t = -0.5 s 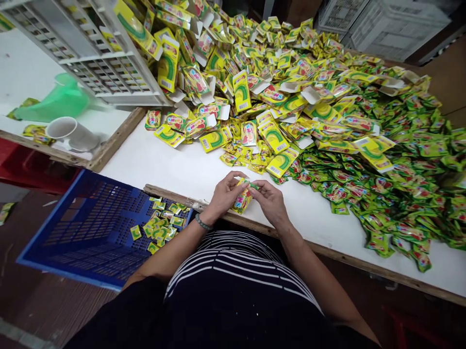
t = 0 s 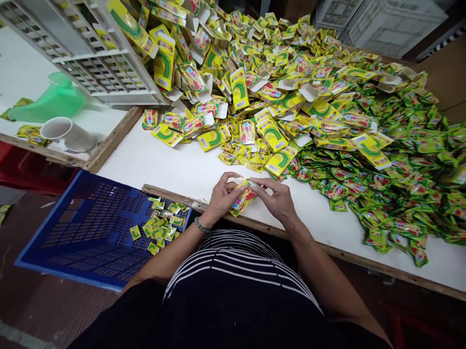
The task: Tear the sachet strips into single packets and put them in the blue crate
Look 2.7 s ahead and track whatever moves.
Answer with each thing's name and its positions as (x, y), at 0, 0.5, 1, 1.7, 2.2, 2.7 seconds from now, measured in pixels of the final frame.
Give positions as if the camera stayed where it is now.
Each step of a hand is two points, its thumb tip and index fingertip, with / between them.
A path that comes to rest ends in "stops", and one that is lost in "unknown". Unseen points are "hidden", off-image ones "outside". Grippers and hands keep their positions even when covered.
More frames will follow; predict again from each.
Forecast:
yellow carton with red and green print: (244, 198) (246, 201) (245, 201) (247, 202) (206, 213) (164, 224)
yellow carton with green arc: (281, 159) (281, 159) (281, 159) (281, 159) (284, 156) (268, 170)
left hand: (249, 187)/(241, 178) (251, 192)/(244, 182) (251, 188)/(246, 180) (255, 187)/(250, 181) (169, 199)/(163, 193) (250, 178)/(241, 173)
right hand: (252, 187)/(249, 182) (253, 188)/(252, 185) (262, 196)/(255, 189) (256, 192)/(251, 183) (265, 176)/(272, 157) (259, 194)/(250, 185)

